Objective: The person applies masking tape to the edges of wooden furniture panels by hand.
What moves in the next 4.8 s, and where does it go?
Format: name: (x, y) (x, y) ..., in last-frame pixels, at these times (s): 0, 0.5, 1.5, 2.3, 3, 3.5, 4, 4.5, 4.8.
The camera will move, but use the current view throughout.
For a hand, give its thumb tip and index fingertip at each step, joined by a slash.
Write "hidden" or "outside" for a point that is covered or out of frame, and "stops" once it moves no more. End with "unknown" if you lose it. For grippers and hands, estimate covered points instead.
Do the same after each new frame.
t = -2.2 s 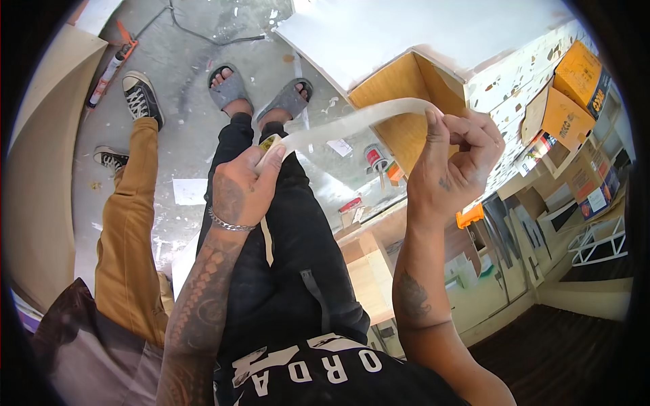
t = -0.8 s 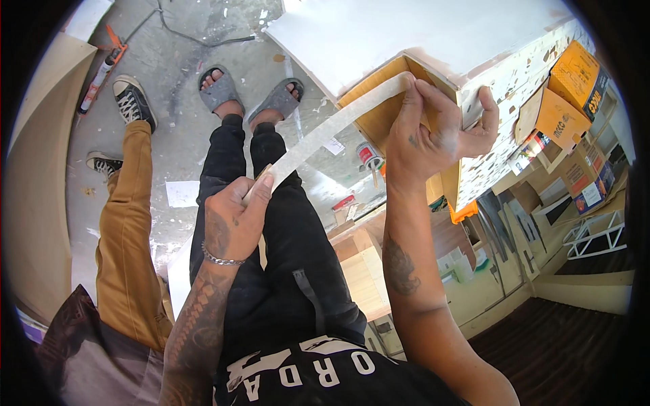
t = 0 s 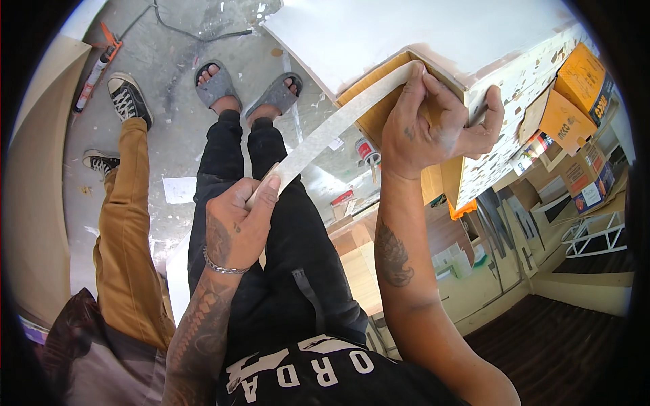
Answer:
roll of masking tape: (266, 182) (268, 182) (269, 181) (269, 179) (265, 185) (276, 196) (297, 206) (306, 204) (306, 204)
left hand: (275, 177)/(269, 197) (276, 178)/(270, 197) (276, 174)/(271, 197) (275, 170)/(271, 195) (271, 167)/(267, 195) (268, 174)/(267, 207) (289, 187)/(282, 221) (301, 185)/(292, 218) (303, 183)/(292, 216)
right hand: (417, 70)/(425, 82) (419, 70)/(426, 82) (421, 70)/(435, 81) (428, 67)/(474, 103) (416, 87)/(402, 101) (403, 66)/(391, 93) (404, 66)/(385, 91) (407, 58)/(389, 83) (408, 57)/(392, 83)

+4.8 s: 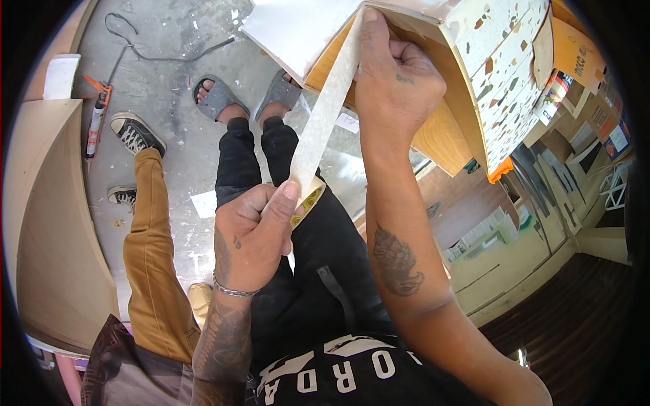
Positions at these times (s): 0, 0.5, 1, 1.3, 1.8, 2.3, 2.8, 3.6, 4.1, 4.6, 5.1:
roll of masking tape: (305, 201) (308, 202) (313, 203) (315, 203) (340, 207) (312, 204) (296, 197) (301, 192) (302, 190) (304, 190) (307, 196)
left hand: (293, 181)/(295, 216) (295, 181)/(298, 213) (304, 183)/(303, 218) (307, 184)/(307, 218) (364, 222)/(341, 225) (331, 203)/(319, 217) (306, 191)/(300, 205) (306, 181)/(306, 204) (307, 179)/(307, 203) (306, 178)/(310, 205) (311, 183)/(313, 211)
right hand: (370, 13)/(369, 48) (370, 14)/(377, 48) (372, 20)/(383, 71) (369, 15)/(381, 70) (368, 12)/(374, 66) (367, 14)/(363, 65) (413, 19)/(393, 49) (360, 21)/(367, 64) (371, 16)/(367, 64) (371, 10)/(373, 56) (370, 11)/(370, 56)

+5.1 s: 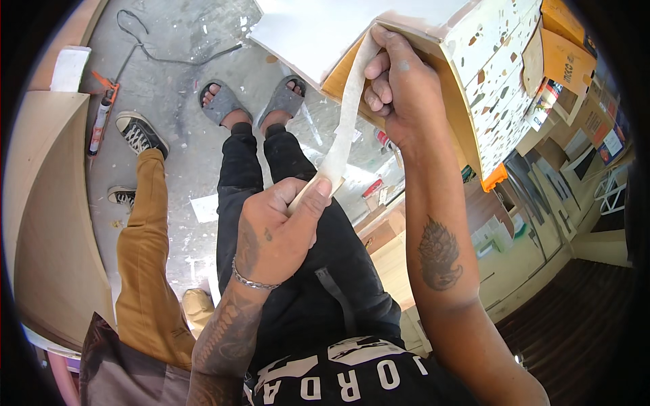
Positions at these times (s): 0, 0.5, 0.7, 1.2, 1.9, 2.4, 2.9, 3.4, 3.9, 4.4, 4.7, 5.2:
roll of masking tape: (318, 191) (303, 184) (302, 185) (294, 180) (288, 174) (287, 175) (285, 180) (277, 179) (272, 170) (272, 161) (272, 155) (268, 148)
left hand: (323, 178)/(322, 206) (306, 167)/(306, 193) (302, 168)/(305, 195) (292, 161)/(295, 187) (287, 157)/(290, 182) (288, 157)/(290, 182) (303, 181)/(295, 191) (305, 189)/(294, 191) (290, 174)/(281, 187) (280, 155)/(281, 175) (282, 148)/(279, 168) (277, 138)/(277, 159)
right hand: (379, 26)/(378, 66) (378, 26)/(375, 66) (375, 26)/(374, 67) (376, 31)/(370, 71) (375, 30)/(367, 76) (358, 48)/(357, 95) (357, 44)/(362, 91) (355, 45)/(361, 92) (353, 45)/(359, 93) (353, 44)/(357, 93) (354, 44)/(360, 92) (324, 79)/(351, 111)

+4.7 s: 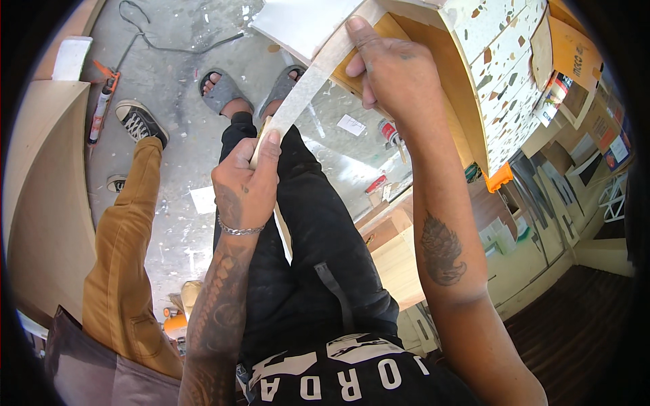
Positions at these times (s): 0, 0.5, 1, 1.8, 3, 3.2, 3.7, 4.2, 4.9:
roll of masking tape: (264, 139) (261, 132) (261, 133) (267, 129) (253, 109) (252, 121) (268, 93) (270, 99) (297, 132)
left hand: (274, 131)/(272, 153) (269, 120)/(270, 144) (270, 120)/(270, 144) (275, 120)/(272, 142) (256, 107)/(258, 116) (255, 108)/(259, 116) (265, 123)/(262, 112) (250, 134)/(252, 120) (274, 165)/(294, 159)
right hand: (349, 20)/(357, 71) (317, 57)/(348, 93) (375, 11)/(368, 60) (466, 46)/(423, 58) (313, 39)/outside (309, 47)/(363, 3) (326, 49)/(384, 4) (364, 88)/(402, 18) (350, 74)/(357, 45)

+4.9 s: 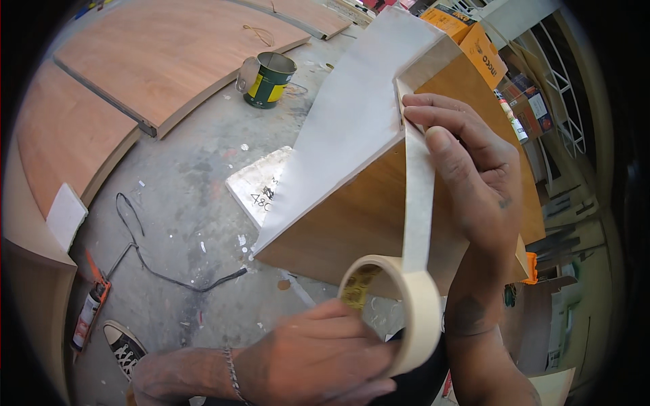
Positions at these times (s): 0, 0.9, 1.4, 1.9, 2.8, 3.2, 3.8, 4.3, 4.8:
roll of masking tape: (390, 315) (422, 322) (411, 323) (400, 324) (313, 268) (325, 269) (315, 258) (306, 255) (290, 252)
left hand: (378, 384)/(407, 355) (426, 389)/(436, 359) (421, 400)/(427, 378) (414, 394)/(420, 369) (314, 302)/(327, 292) (329, 288)/(338, 276) (322, 273)/(329, 270) (313, 270)/(320, 267) (299, 273)/(303, 271)
right hand: (435, 131)/(414, 111) (429, 124)/(412, 110) (425, 124)/(410, 108) (423, 124)/(408, 109) (416, 138)/(410, 121) (417, 138)/(412, 119) (416, 136)/(413, 117) (413, 136)/(411, 118) (391, 144)/(411, 124)

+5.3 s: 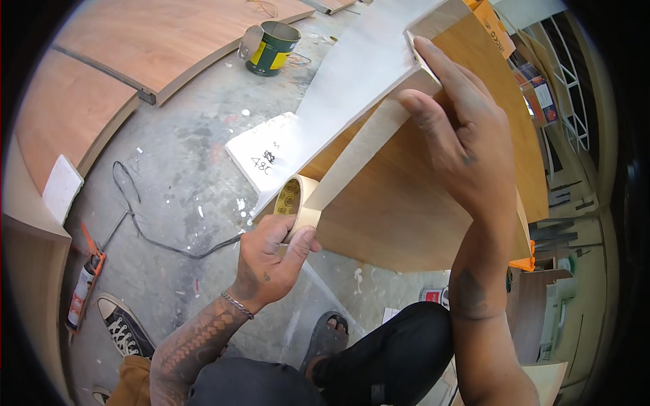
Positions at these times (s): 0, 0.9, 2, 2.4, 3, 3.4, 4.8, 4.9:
roll of masking tape: (298, 206) (267, 206) (282, 204) (281, 202) (282, 203) (281, 198) (232, 289) (227, 289)
left hand: (305, 228)/(310, 224) (283, 232)/(281, 241) (300, 228)/(296, 233) (302, 228)/(299, 214) (303, 228)/(300, 213) (303, 227)/(297, 214) (237, 296)/(240, 306) (233, 293)/(237, 304)
right hand: (406, 89)/(420, 41) (417, 81)/(418, 45) (406, 86)/(415, 43) (427, 67)/(423, 40) (431, 59)/(418, 30) (431, 69)/(422, 37) (457, 141)/(455, 96) (431, 215)/(431, 165)

